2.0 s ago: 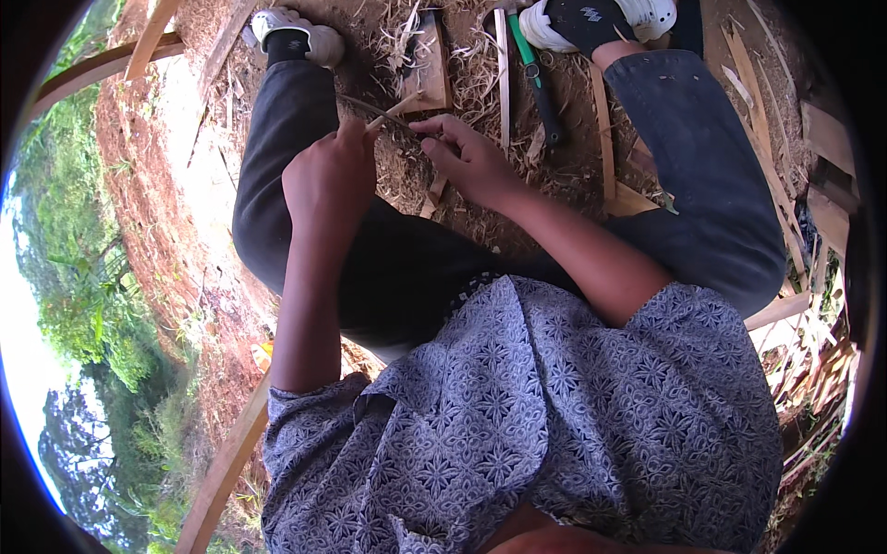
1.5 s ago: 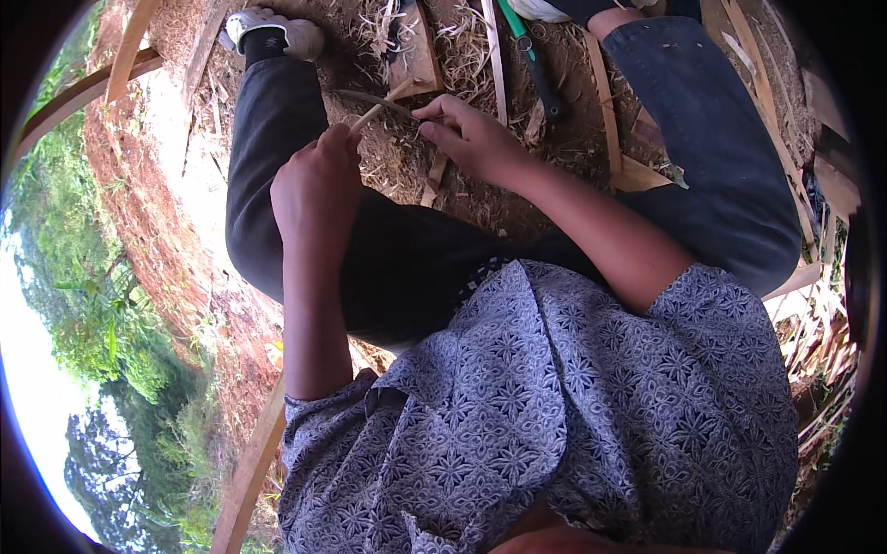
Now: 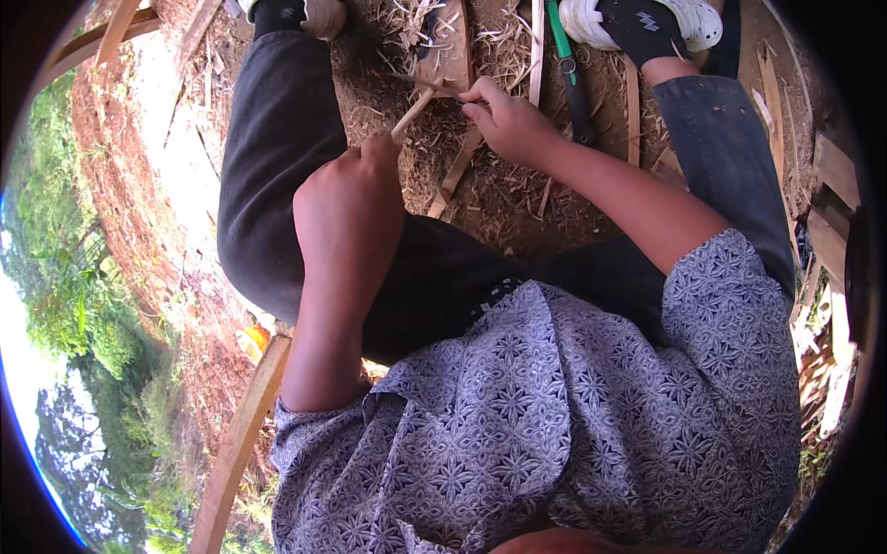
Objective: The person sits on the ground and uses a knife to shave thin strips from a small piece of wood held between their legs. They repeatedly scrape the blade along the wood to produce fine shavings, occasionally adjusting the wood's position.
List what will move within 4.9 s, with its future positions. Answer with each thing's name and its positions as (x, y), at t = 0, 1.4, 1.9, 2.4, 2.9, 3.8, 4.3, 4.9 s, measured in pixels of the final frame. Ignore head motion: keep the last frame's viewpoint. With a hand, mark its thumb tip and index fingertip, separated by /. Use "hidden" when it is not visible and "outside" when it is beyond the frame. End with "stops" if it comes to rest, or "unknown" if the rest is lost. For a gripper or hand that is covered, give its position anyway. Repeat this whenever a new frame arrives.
small carving knife: (452, 93) (430, 102) (468, 89) (430, 108) (451, 91) (469, 88) (466, 103) (432, 114)
thin pale wooden stick: (403, 125) (404, 124) (411, 119) (402, 123) (403, 119) (411, 117) (419, 116) (424, 116)
left hand: (392, 150)/(378, 164) (389, 157)/(384, 164) (400, 149)/(386, 163) (395, 143)/(378, 161) (394, 144)/(381, 153) (392, 145)/(390, 144) (412, 149)/(409, 135) (418, 149)/(417, 143)
right hand: (468, 109)/(472, 103) (453, 112)/(453, 97) (484, 97)/(491, 92) (461, 112)/(464, 101) (459, 101)/(464, 90) (484, 96)/(488, 88) (497, 117)/(485, 108) (454, 115)/(457, 110)

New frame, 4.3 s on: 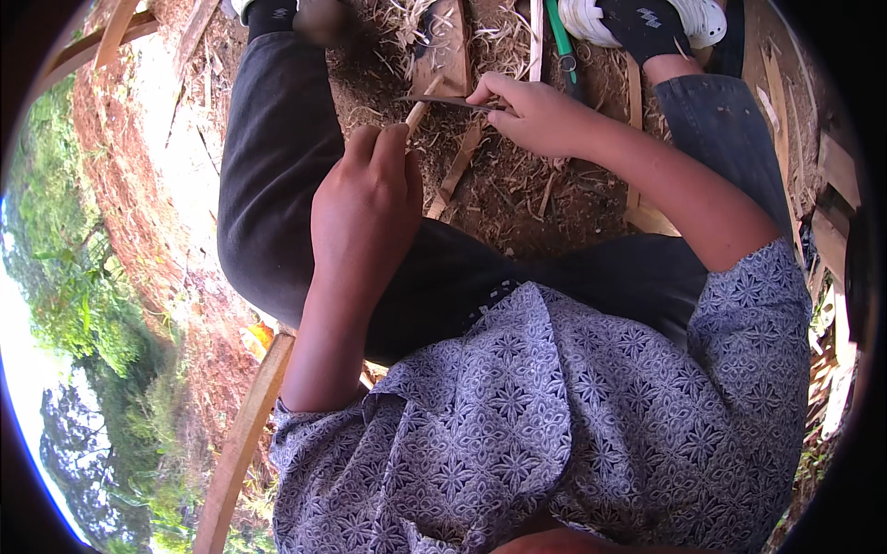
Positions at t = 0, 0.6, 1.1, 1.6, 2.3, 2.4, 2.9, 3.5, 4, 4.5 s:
small carving knife: (463, 102) (428, 116) (465, 84) (466, 90) (442, 102) (416, 117) (424, 115) (426, 122) (439, 104) (441, 98)
thin pale wooden stick: (413, 119) (418, 119) (424, 114) (404, 111) (419, 111) (421, 107) (432, 110) (429, 108) (423, 106) (415, 106)
left hand: (407, 153)/(403, 139) (413, 153)/(411, 147) (414, 154)/(415, 149) (391, 128)/(383, 130) (402, 140)/(395, 137) (405, 147)/(400, 141) (422, 155)/(417, 155) (417, 150)/(412, 149) (410, 147)/(405, 142) (400, 127)/(390, 131)
right hand: (495, 117)/(483, 107) (450, 116)/(453, 110) (477, 85)/(482, 82) (482, 103)/(482, 93) (457, 107)/(466, 109) (436, 122)/(444, 121) (450, 122)/(458, 116) (450, 123)/(457, 118) (465, 110)/(473, 108) (457, 111)/(467, 108)

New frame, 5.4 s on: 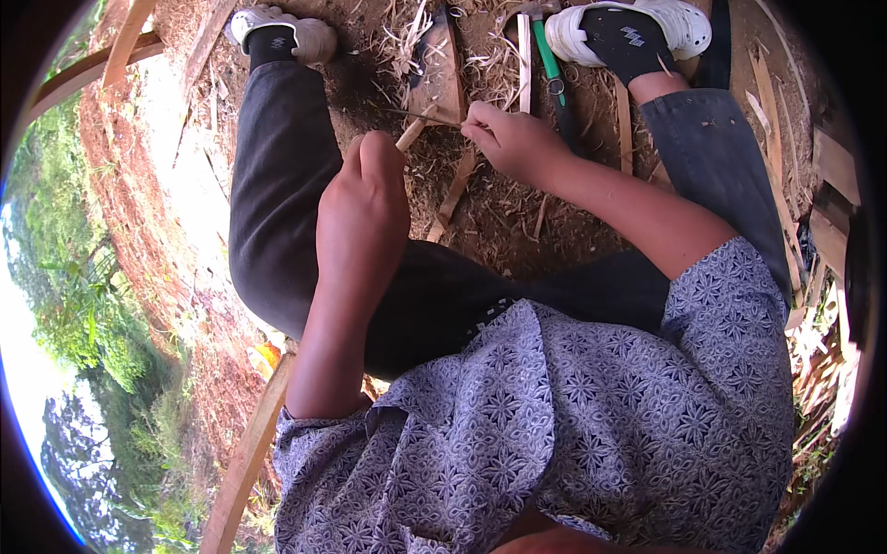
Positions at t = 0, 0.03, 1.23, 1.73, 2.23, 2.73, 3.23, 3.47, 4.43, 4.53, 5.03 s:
small carving knife: (449, 123) (442, 127) (465, 110) (475, 115) (459, 111) (460, 115) (452, 108) (453, 107) (448, 117) stops
thin pale wooden stick: (407, 138) (405, 140) (418, 139) (428, 136) (430, 140) (414, 144) (404, 159) (404, 161) (403, 162) (405, 163) (420, 164)
left hand: (394, 160)/(386, 163) (393, 160)/(385, 163) (417, 165)/(420, 155) (428, 171)/(433, 155) (433, 175)/(439, 159) (433, 178)/(427, 171) (434, 189)/(421, 193) (443, 193)/(428, 198) (436, 181)/(424, 188) (441, 187)/(427, 191) (445, 196)/(440, 196)
right hand: (467, 133)/(477, 131) (460, 136)/(469, 133) (474, 120)/(480, 111) (487, 124)/(491, 114) (473, 118)/(479, 112) (478, 116)/(482, 112) (462, 110)/(473, 103) (461, 108)/(482, 102) (451, 118)/(489, 103) (450, 122)/(487, 104) (448, 118)/(483, 92)

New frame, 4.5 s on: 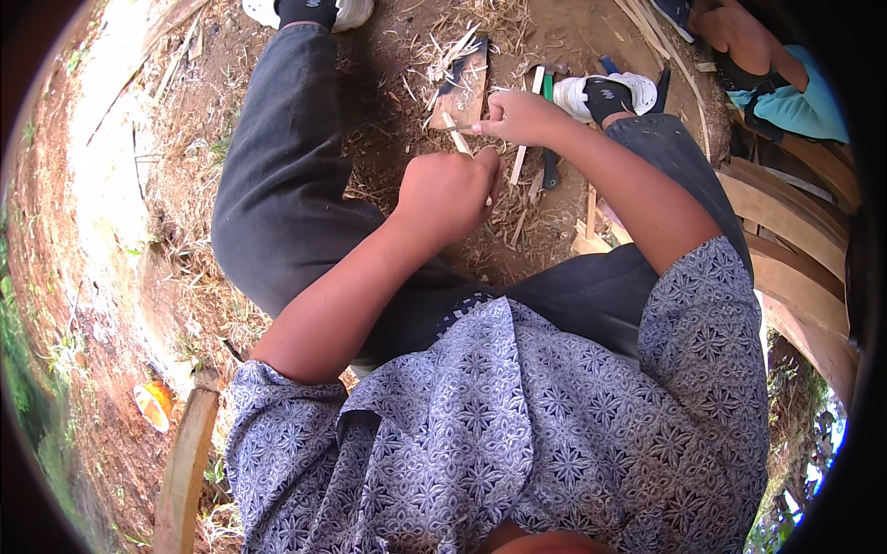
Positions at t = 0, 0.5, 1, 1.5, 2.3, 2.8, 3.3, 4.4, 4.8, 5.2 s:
small carving knife: (466, 129) (461, 128) (458, 107) (464, 133) (466, 105) (463, 129) (454, 121) (467, 133) (456, 109) (473, 125)
left hand: (497, 173)/(475, 177) (486, 185)/(477, 186) (491, 186)/(483, 178) (486, 198)/(473, 188) (485, 199)/(476, 191) (481, 184)/(471, 177) (480, 183)/(471, 177) (476, 185)/(470, 179) (483, 184)/(473, 173) (484, 183)/(470, 171)
right hand: (473, 131)/(505, 125) (469, 128)/(499, 115) (467, 109)/(495, 100) (472, 133)/(508, 122) (466, 111)/(493, 104) (470, 134)/(508, 131) (460, 126)/(495, 126) (474, 137)/(507, 135) (461, 113)/(496, 111) (479, 128)/(513, 129)

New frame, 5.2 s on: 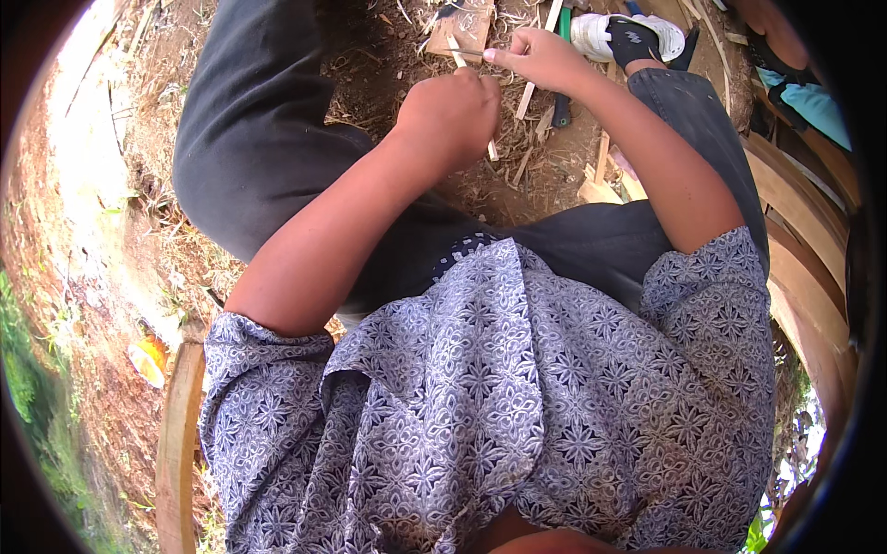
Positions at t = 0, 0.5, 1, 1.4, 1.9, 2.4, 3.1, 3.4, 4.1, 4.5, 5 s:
small carving knife: (477, 53) (471, 40) (488, 42) (499, 77) (507, 87) (520, 89) (526, 78) (511, 78) (507, 44) (500, 70) (476, 49)
thin pale wooden stick: (462, 64) (463, 64) (469, 101) (420, 44) (480, 24) (533, 35) (520, 36) (520, 43) (523, 43) (518, 37) (509, 34)
left hand: (487, 116)/(472, 101) (487, 116)/(473, 102) (480, 100)/(465, 81) (412, 31)/(398, 25) (475, 10)/outside (527, 2)/outside (509, 10)/(493, 8) (503, 25)/(495, 28) stops
right hand: (483, 56)/(523, 60) (471, 47)/(510, 50) (489, 47)/(510, 64) (503, 96)/(500, 70) (500, 117)/(499, 79) (522, 111)/(517, 69) (525, 100)/(521, 73) (509, 92)/(503, 69) (518, 91)/(512, 65) (500, 86)/(492, 72) (490, 81)/(481, 61)

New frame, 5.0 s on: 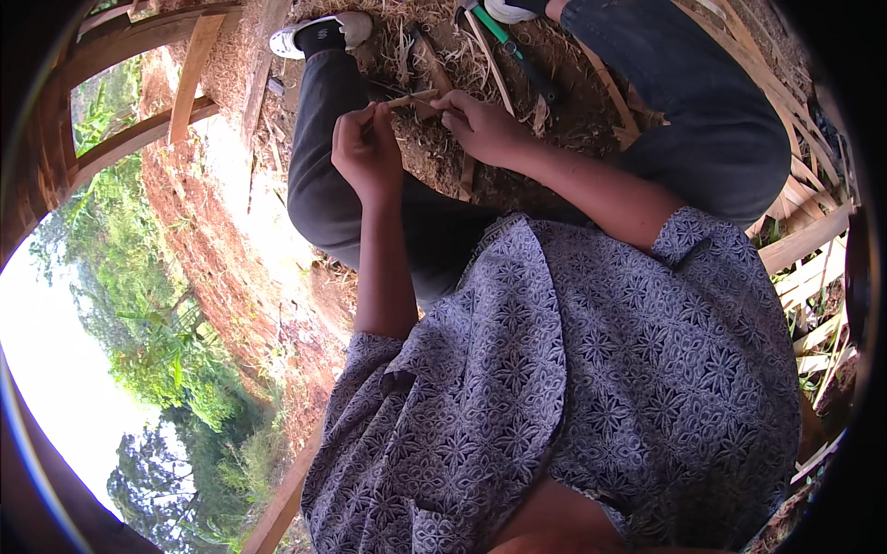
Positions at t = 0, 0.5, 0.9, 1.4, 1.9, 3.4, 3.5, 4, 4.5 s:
small carving knife: (430, 104) (484, 92) (424, 104) (443, 105) (433, 104) (421, 67) (441, 63) (444, 55) hidden
thin pale wooden stick: (394, 104) (412, 87) (387, 110) (390, 121) hidden (412, 104) (440, 82) (445, 79) hidden
left hand: (383, 104)/(379, 110) (387, 98)/(382, 107) (380, 109)/(375, 107) (383, 114)/(378, 112) (377, 113)/(372, 112) (413, 144)/(394, 125) (431, 248)/(418, 199) (334, 532)/(357, 526) (326, 459)/(325, 455)
right hand: (453, 118)/(446, 106) (474, 115)/(470, 100) (442, 121)/(436, 100) (454, 123)/(450, 100) (440, 120)/(435, 97) (422, 103)/(431, 86) (432, 97)/(440, 80) (445, 87)/(451, 72) (428, 110)/(438, 95)

